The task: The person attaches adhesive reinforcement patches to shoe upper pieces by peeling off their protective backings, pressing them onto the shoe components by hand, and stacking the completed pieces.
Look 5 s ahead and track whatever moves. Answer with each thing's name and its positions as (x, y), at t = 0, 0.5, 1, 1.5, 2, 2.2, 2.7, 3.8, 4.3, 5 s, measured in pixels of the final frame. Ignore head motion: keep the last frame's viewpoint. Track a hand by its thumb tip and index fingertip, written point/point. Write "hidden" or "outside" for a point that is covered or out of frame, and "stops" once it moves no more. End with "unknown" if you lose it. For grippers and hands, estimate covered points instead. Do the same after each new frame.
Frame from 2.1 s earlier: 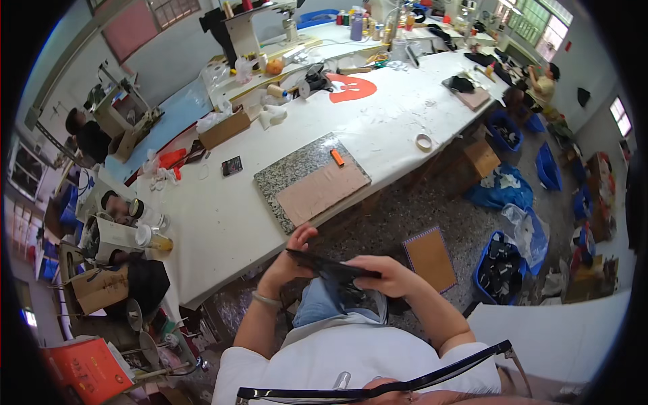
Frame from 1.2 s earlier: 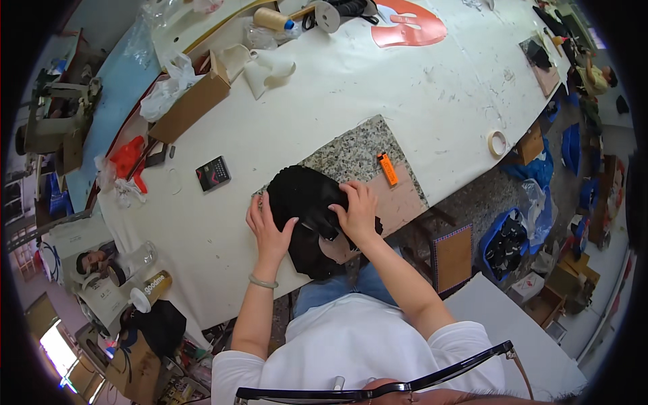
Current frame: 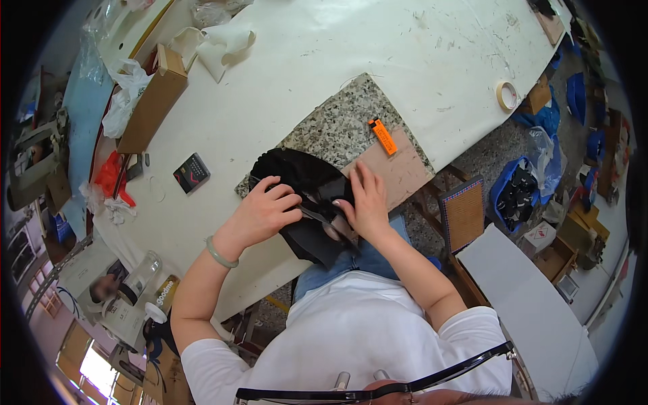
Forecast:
stack of black shoe uppers: (309, 197) (311, 197) (316, 200) (310, 197) (307, 199) (307, 198) (279, 231) (288, 171) stops
white adhesive reinforcement patch: hidden hidden hidden hidden hidden hidden hidden (213, 75) (354, 56) (312, 256)
curled white adhesive patches: (225, 50) (225, 50) (225, 50) (225, 50) (225, 50) (225, 50) (225, 50) (238, 57) (247, 79) (259, 85)
left hand: (284, 214)/(291, 215) (284, 214)/(296, 209) (289, 208)/(299, 206) (289, 213)/(304, 208) (274, 177)/(262, 143) (276, 182)/(265, 161) (265, 259)/(265, 242) (279, 165)/(266, 153) (247, 83)/(239, 87) (328, 230)/(318, 218)
right hand: (342, 201)/(347, 181) (337, 229)/(339, 212) (338, 249)/(336, 239) (344, 212)/(354, 186) (343, 160)/(344, 147) (303, 180)/(290, 144) (297, 237)/(273, 233) (268, 31)/(252, 25) (376, 29)/(367, 30) (353, 194)/(348, 186)

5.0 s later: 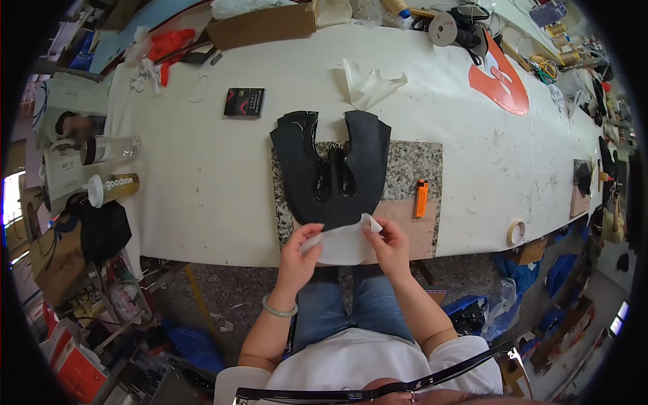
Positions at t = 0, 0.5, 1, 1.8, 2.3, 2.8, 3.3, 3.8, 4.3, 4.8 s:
black shoe upper piece: (332, 180) (332, 180) (332, 180) (332, 180) (332, 180) (332, 180) (332, 180) (332, 180) (337, 188) (343, 206)
white adhesive reinforcement patch: (342, 244) (331, 212) (328, 206) (328, 204) (329, 214) (322, 213) (322, 213) (322, 213) (317, 218) (353, 212)
left hand: (323, 244)/(321, 228) (314, 210)/(304, 198) (313, 211)/(302, 197) (326, 224)/(328, 216) (323, 237)/(318, 204) (324, 233)/(316, 197) (248, 216)/(249, 203) (300, 226)/(296, 209) (311, 218)/(312, 218) (339, 260)/(347, 260)
right hand: (368, 228)/(366, 219) (360, 210)/(379, 187) (359, 210)/(381, 188) (354, 227)/(347, 209) (339, 237)/(335, 207) (345, 223)/(344, 197) (296, 242)/(295, 196) (325, 229)/(330, 182) (344, 252)/(331, 234) (355, 258)/(351, 247)

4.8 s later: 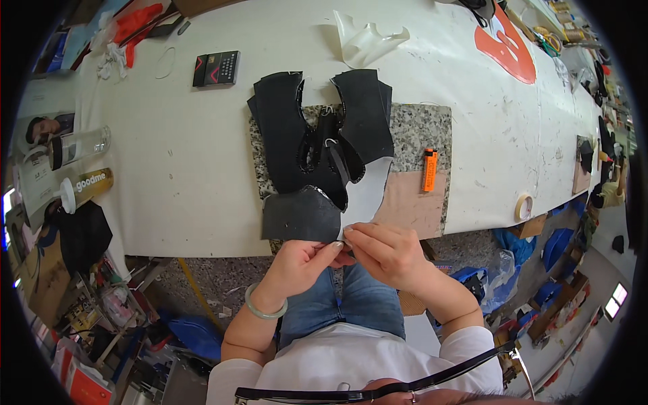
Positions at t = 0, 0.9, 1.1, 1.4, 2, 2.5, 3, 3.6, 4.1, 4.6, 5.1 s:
black shoe upper piece: (339, 182) (334, 177) (332, 178) (328, 175) (316, 185) (313, 184) (296, 249) (323, 255) (324, 226) (282, 234) (184, 245)
white adhesive reinforcement patch: (362, 197) (356, 198) (355, 198) (337, 208) (319, 235) (330, 234) (302, 309) (375, 354) (342, 318) (267, 316) (163, 329)
left hand: (339, 247)/(347, 247) (332, 240)/(335, 247) (332, 240)/(334, 242) (317, 235)/(315, 205) (305, 227)/(311, 219) (318, 241)/(331, 237) (264, 280)/(273, 273) (329, 287)/(315, 259) (318, 269)/(322, 258) (282, 272)/(279, 238) (170, 277)/(163, 229)
right hand: (358, 245)/(353, 232) (349, 240)/(346, 231) (349, 232)/(348, 228) (353, 228)/(347, 227) (332, 202)/(334, 169) (353, 228)/(364, 201) (453, 204)/(455, 212) (367, 300)/(373, 258) (358, 271)/(368, 272) (330, 271)/(333, 263) (487, 162)/(481, 136)

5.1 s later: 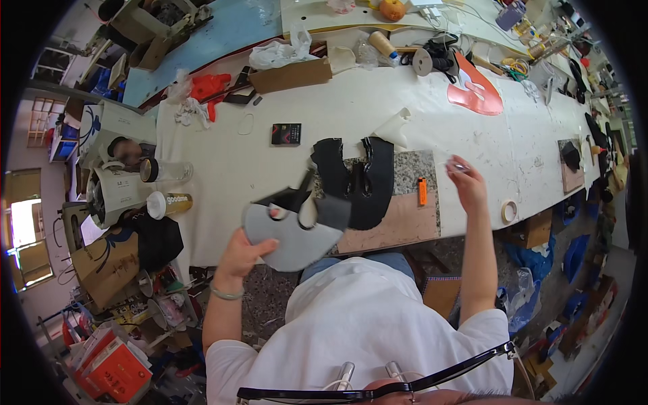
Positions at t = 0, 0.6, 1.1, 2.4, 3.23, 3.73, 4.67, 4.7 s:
black shoe upper piece: (296, 217) (257, 203) stops
white adhesive reinforcement patch: (294, 240) (263, 224) (258, 228) stops
goodme drink cup with white lid and straw: (169, 204) (169, 204) (169, 204) (166, 212) (205, 325) (203, 340) (194, 332) (194, 333)
left hand: (275, 242)/(275, 215) (261, 233)/(246, 228) (293, 217)/(282, 202) (173, 212)/(148, 215) (210, 338)/(185, 345) (207, 354)/(183, 359) (200, 341)/(175, 343) (199, 341)/(175, 344)
right hand: (453, 176)/(449, 162) (422, 292)/(425, 291) (424, 291)/(426, 290) (381, 241)/(384, 237) stops

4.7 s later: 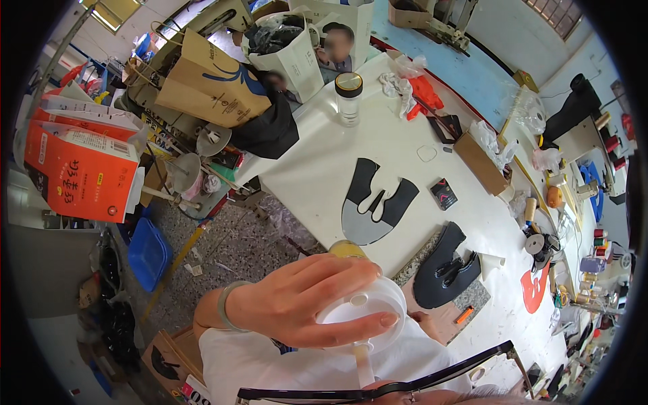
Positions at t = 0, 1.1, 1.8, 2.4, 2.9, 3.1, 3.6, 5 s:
goodme drink cup with white lid and straw: (357, 298) (374, 294) (384, 291) (342, 221) (308, 186) (305, 180) (297, 173) (407, 242)
left hand: (363, 314)/(397, 315) (376, 316)/(416, 319) (390, 317)/(430, 311) (344, 256)/(317, 160) (295, 178)/(261, 128) (282, 168)/(250, 126) (273, 159)/(239, 122) (402, 267)/(418, 208)
right hand: (408, 319)/(409, 317) (408, 319)/(409, 318) (407, 319)/(409, 319) (406, 317)/(407, 316) (404, 316)/(406, 317) (404, 316)/(406, 316) (404, 316)/(406, 317) (426, 294)/(449, 281)

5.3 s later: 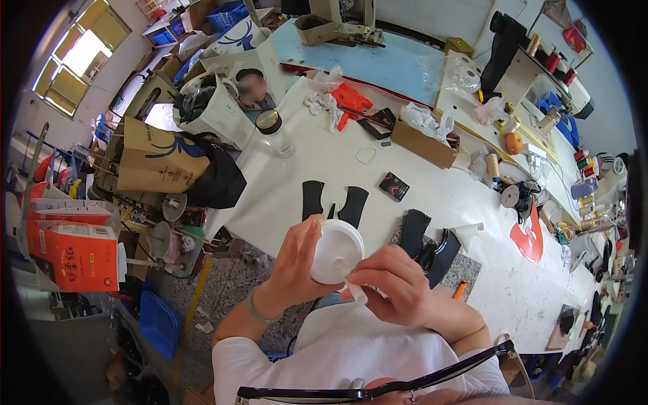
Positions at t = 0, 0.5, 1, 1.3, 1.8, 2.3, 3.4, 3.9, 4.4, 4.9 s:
goodme drink cup with white lid and straw: (335, 251) (335, 271) (339, 274) (336, 274) (336, 274) (337, 276) (248, 162) (258, 157) (251, 162) (251, 162)
left hand: (345, 275)/(319, 221) (349, 302)/(318, 253) (351, 308)/(326, 263) (350, 306)/(325, 260) (349, 307)/(326, 261) (350, 309)/(328, 261) (258, 160)/(220, 151) (268, 157)/(228, 150) (283, 221)/(267, 218) (291, 230)/(275, 224)
right hand: (354, 293)/(358, 280) (359, 347)/(362, 335) (346, 376)/(356, 362) (344, 375)/(354, 362) (349, 372)/(357, 364) (359, 364)/(357, 358) (394, 304)/(397, 300) (394, 307)/(396, 305) (358, 192)/(360, 187) (315, 116)/(319, 108)

